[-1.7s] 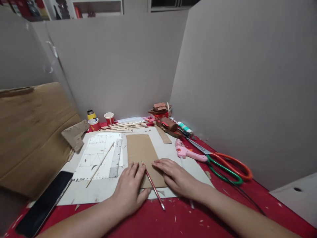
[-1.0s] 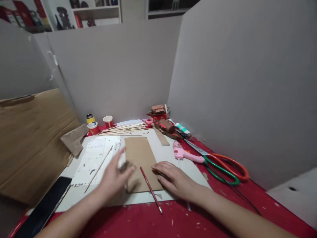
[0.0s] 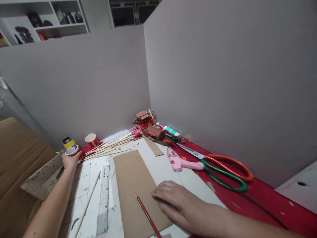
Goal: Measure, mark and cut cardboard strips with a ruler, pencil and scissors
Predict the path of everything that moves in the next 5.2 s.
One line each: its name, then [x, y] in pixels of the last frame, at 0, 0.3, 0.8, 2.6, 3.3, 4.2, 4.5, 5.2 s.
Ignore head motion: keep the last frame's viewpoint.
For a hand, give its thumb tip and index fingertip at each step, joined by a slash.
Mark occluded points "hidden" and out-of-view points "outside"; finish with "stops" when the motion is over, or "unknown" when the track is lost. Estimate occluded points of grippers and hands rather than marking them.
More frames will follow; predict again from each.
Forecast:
red paper cup of brown paint: [71, 150] [71, 147] [137, 167] [145, 152] [146, 153] stops
blue paintbrush: hidden [71, 139] [146, 151] [159, 110] [158, 112] [156, 110] [158, 112] [159, 114]
right hand: [162, 203]/[150, 199] [162, 199]/[151, 196] [155, 147]/[150, 138] [169, 106]/[169, 106] [166, 108]/[166, 109] [164, 108]/[163, 108] [165, 109]/[165, 110] [166, 111]/[166, 112]

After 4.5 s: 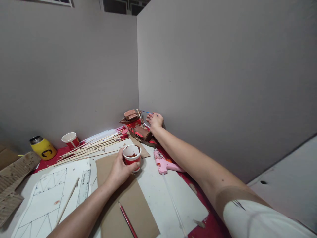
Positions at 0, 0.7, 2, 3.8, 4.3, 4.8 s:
blue paintbrush: [146, 112] [147, 114] [146, 111] [150, 118] stops
right hand: [153, 110]/[152, 111] [154, 112]/[154, 113] [153, 109]/[153, 110] [157, 115]/[156, 116] stops

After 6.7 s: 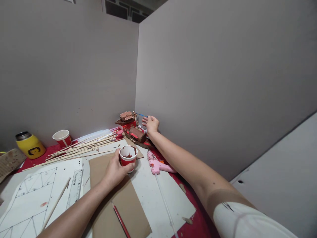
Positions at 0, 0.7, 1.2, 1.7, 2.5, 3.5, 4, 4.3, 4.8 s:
red paper cup of brown paint: [128, 157] [128, 158] [129, 158] [128, 158] [122, 152] [117, 151] stops
blue paintbrush: [142, 116] [142, 116] [142, 116] [143, 117] [130, 147] [141, 139] [147, 116] [145, 115] [143, 115]
left hand: [133, 163]/[128, 152] [133, 163]/[128, 153] [134, 163]/[128, 153] [134, 164]/[128, 153] [126, 158]/[121, 145] [123, 154]/[115, 146] stops
right hand: [146, 114]/[146, 114] [145, 114]/[145, 115] [145, 115]/[145, 115] [147, 115]/[146, 115] [134, 143]/[138, 149] [152, 131]/[154, 140] [154, 114]/[152, 115] [149, 114]/[149, 115] [148, 114]/[148, 115]

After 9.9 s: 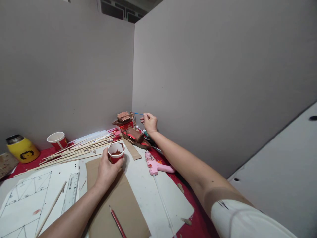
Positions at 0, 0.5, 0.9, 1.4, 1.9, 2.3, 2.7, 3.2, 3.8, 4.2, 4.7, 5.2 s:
red paper cup of brown paint: [116, 153] [116, 153] [116, 153] [116, 153] [116, 153] [116, 153] [117, 153] [115, 151] [27, 151] [36, 150] [40, 147] [39, 152]
blue paintbrush: [139, 114] [139, 115] [138, 118] [138, 115] [139, 120] [140, 120] [139, 134] [120, 146] [37, 132] [41, 135] [46, 134] [44, 137]
left hand: [123, 158]/[115, 149] [123, 158]/[115, 149] [123, 158]/[115, 149] [123, 158]/[115, 149] [122, 158]/[115, 149] [123, 158]/[115, 149] [123, 159]/[116, 149] [121, 155]/[112, 145] [34, 143]/[30, 142] [38, 145]/[31, 144] [52, 146]/[36, 144] [54, 171]/[44, 175]
right hand: [141, 114]/[141, 113] [141, 115]/[141, 114] [140, 118]/[141, 117] [139, 118]/[140, 115] [140, 123]/[141, 120] [142, 123]/[143, 122] [146, 126]/[145, 134] [131, 144]/[128, 133] [149, 177]/[140, 173] [151, 179]/[140, 177] [150, 179]/[143, 181] [149, 192]/[153, 195]

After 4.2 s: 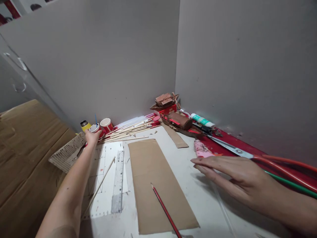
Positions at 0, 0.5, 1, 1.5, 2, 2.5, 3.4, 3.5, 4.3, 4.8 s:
red pencil: [166, 211] [166, 211] [166, 211] outside [156, 207] outside [204, 180] [219, 194] [299, 159] outside
rectangular cardboard sheet: [156, 182] [156, 182] [156, 182] [156, 182] [156, 182] [156, 182] [164, 188] [165, 189] [206, 129] [244, 103]
left hand: [96, 127]/[92, 127] [103, 128]/[94, 126] [107, 146]/[102, 148] [161, 199]/[157, 201] [148, 184]/[136, 174] [171, 208]/[159, 195] [161, 204]/[130, 164] [163, 206]/[123, 163] outside/[195, 210] outside
right hand: [203, 171]/[188, 165] [202, 170]/[191, 170] [200, 184]/[205, 188] [197, 167]/[190, 165] [194, 171]/[182, 162] outside [184, 184]/[171, 169] [190, 193]/[173, 180] [241, 139]/[233, 135] [287, 121]/[283, 119]

